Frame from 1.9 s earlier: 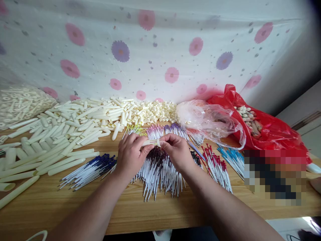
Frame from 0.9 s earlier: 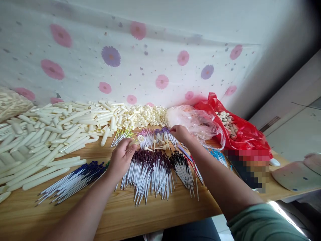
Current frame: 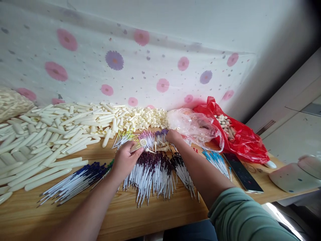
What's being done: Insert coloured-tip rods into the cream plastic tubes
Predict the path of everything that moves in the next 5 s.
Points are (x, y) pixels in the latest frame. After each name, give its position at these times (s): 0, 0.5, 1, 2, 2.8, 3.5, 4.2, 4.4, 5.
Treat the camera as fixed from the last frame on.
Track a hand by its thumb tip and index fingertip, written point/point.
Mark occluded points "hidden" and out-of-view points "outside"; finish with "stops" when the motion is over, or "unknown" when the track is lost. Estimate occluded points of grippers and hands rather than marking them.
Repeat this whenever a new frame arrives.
cream slotted pen tube: (140, 145) (137, 148) (138, 150) (146, 158) (149, 152) (150, 149) (151, 148) (149, 145) (149, 152)
lavender tweezers: (186, 154) (186, 154) (186, 154) (186, 154) (186, 154) (186, 154) (186, 154) (186, 154) (191, 145)
purple-tipped rod: hidden (155, 155) (153, 150) (166, 158) (156, 151) (151, 150) hidden hidden hidden
left hand: (142, 148)/(139, 150) (150, 152)/(150, 151) (153, 155)/(152, 159) (156, 156)/(154, 159) (149, 154)/(152, 148) (147, 152)/(145, 146) (147, 150)/(146, 149) (146, 149)/(147, 149) (145, 156)/(150, 159)
right hand: (165, 134)/(167, 133) (156, 147)/(158, 149) (156, 149)/(156, 148) (174, 165)/(173, 165) (161, 154)/(157, 153) (159, 149)/(157, 154) (165, 144)/(162, 145) (179, 142)/(177, 143) (188, 146)/(185, 144)

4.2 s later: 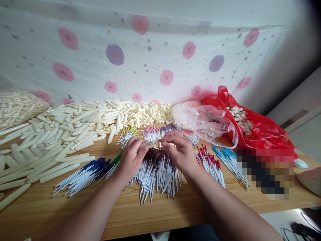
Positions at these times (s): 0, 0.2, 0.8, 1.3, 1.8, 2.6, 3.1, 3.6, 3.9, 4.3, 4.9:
cream slotted pen tube: (152, 144) (150, 141) (149, 148) (151, 150) (151, 152) (152, 149) (153, 151) (150, 146) stops
lavender tweezers: (191, 150) (191, 150) (197, 141) (163, 151) (162, 150) (163, 149) (163, 150) (194, 156) (208, 150) (188, 135) (185, 135)
left hand: (148, 146)/(148, 145) (147, 146)/(148, 146) (144, 154)/(152, 155) (145, 153)/(151, 154) (148, 155)/(152, 155) (149, 153)/(151, 151) (149, 154)/(153, 153) (146, 152)/(150, 151) (147, 152)/(151, 150) (146, 151)/(148, 152) (145, 151)/(148, 150)
right hand: (167, 141)/(163, 141) (183, 138)/(182, 139) (193, 143)/(190, 140) (172, 154)/(168, 150) (171, 152)/(169, 154) (170, 151)/(169, 154) (172, 152)/(170, 155) (194, 157)/(190, 156) (211, 154)/(207, 151) (189, 138)/(191, 137) (190, 138)/(192, 136)

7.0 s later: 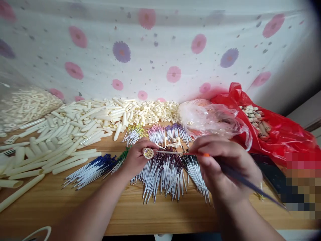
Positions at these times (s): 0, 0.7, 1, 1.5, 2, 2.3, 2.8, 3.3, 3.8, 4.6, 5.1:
cream slotted pen tube: (148, 153) (154, 151) (155, 149) (155, 147) (154, 143) (165, 181) (146, 173) (149, 175) (126, 147) (127, 137) (141, 144)
lavender tweezers: (246, 182) (176, 164) (178, 163) (177, 151) (188, 141) (133, 144) (140, 143) (148, 141) (156, 139) (169, 148) (232, 175)
orange-tipped rod: (181, 153) (160, 152) (160, 151) (156, 147) hidden hidden hidden hidden hidden hidden hidden
dark blue-tipped rod: hidden hidden hidden hidden hidden hidden hidden hidden (146, 146) (149, 145) (181, 144)
left hand: (159, 150)/(158, 151) (160, 155)/(160, 146) (152, 152)/(156, 145) (153, 150)/(153, 142) (151, 147)/(151, 142) (149, 188)/(158, 187) (130, 186)/(140, 190) (133, 187)/(143, 190) (139, 153)/(138, 157) (146, 141)/(142, 142) (150, 146)/(149, 149)
right hand: (201, 156)/(204, 156) (166, 155)/(162, 156) (167, 153)/(163, 153) (167, 148)/(165, 154) (173, 140)/(169, 138) (131, 153)/(131, 154) (116, 163)/(115, 164) unknown

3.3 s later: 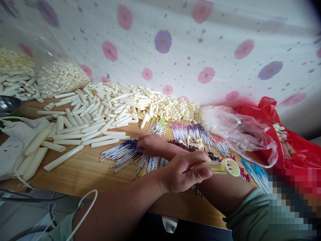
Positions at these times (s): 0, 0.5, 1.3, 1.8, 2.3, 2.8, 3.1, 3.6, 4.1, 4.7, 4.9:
cream slotted pen tube: (223, 167) (180, 136) (175, 127) (183, 136) (190, 145) (190, 147) (194, 146) (196, 145) (197, 145) (196, 141) (197, 141)
lavender tweezers: (187, 135) (197, 135) (212, 146) (312, 185) (273, 192) (261, 184) (231, 170) (239, 171) (230, 162) (230, 149) (239, 141)
dark blue-tipped rod: hidden (186, 139) (193, 140) (246, 146) (234, 154) (229, 153) (215, 150) (216, 149) (207, 145) (197, 141) hidden
left hand: (214, 174)/(206, 178) (196, 145)/(189, 148) (192, 135)/(186, 135) (193, 140)/(188, 143) (199, 146)/(193, 148) (198, 147)/(191, 149) (202, 151)/(194, 146) (200, 150)/(194, 142) (201, 150)/(194, 140) (194, 142)/(189, 136) (204, 149)/(191, 148)

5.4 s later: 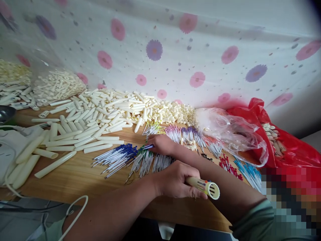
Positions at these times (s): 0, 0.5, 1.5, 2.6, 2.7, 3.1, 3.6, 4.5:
cream slotted pen tube: (204, 187) (186, 163) (165, 133) (179, 150) (179, 150) (180, 150) (181, 151) (190, 146)
lavender tweezers: (147, 147) (177, 136) (201, 170) (247, 194) (250, 197) (242, 190) (245, 182) (212, 160)
green-tipped rod: hidden (157, 136) (181, 140) (214, 157) (216, 158) (214, 157) (216, 155) (192, 147)
left hand: (211, 200)/(190, 189) (194, 167)/(185, 169) (182, 140)/(178, 144) (187, 149)/(185, 151) (187, 149)/(184, 151) (188, 150)/(185, 152) (190, 152)/(185, 152) (187, 150)/(183, 142)
right hand: (150, 150)/(149, 150) (165, 140)/(165, 141) (192, 157)/(188, 153) (219, 164)/(223, 165) (220, 165)/(225, 166) (218, 162)/(220, 163) (221, 161)/(223, 162) (204, 151)/(202, 153)

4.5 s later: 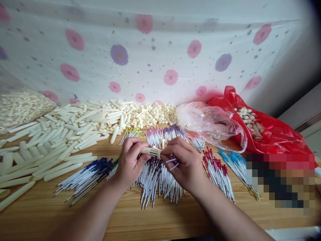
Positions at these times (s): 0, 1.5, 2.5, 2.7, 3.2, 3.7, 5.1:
cream slotted pen tube: (152, 152) (119, 131) (142, 146) (140, 146) (143, 151) (146, 156) (151, 151)
lavender tweezers: (173, 163) (152, 158) (172, 145) (172, 146) (168, 151) (227, 216) (176, 170)
black-tipped rod: hidden hidden (160, 150) (159, 150) (156, 152) (171, 163) (158, 154)
left hand: (150, 157)/(150, 147) (113, 134)/(127, 138) (156, 156)/(156, 161) (156, 156)/(157, 162) (157, 157)/(156, 164) (156, 154)/(155, 153) (149, 156)/(155, 145)
right hand: (165, 155)/(162, 158) (155, 157)/(151, 161) (162, 146)/(158, 146) (160, 149)/(157, 148) (161, 152)/(157, 155) (195, 181)/(189, 176) (165, 158)/(159, 158)

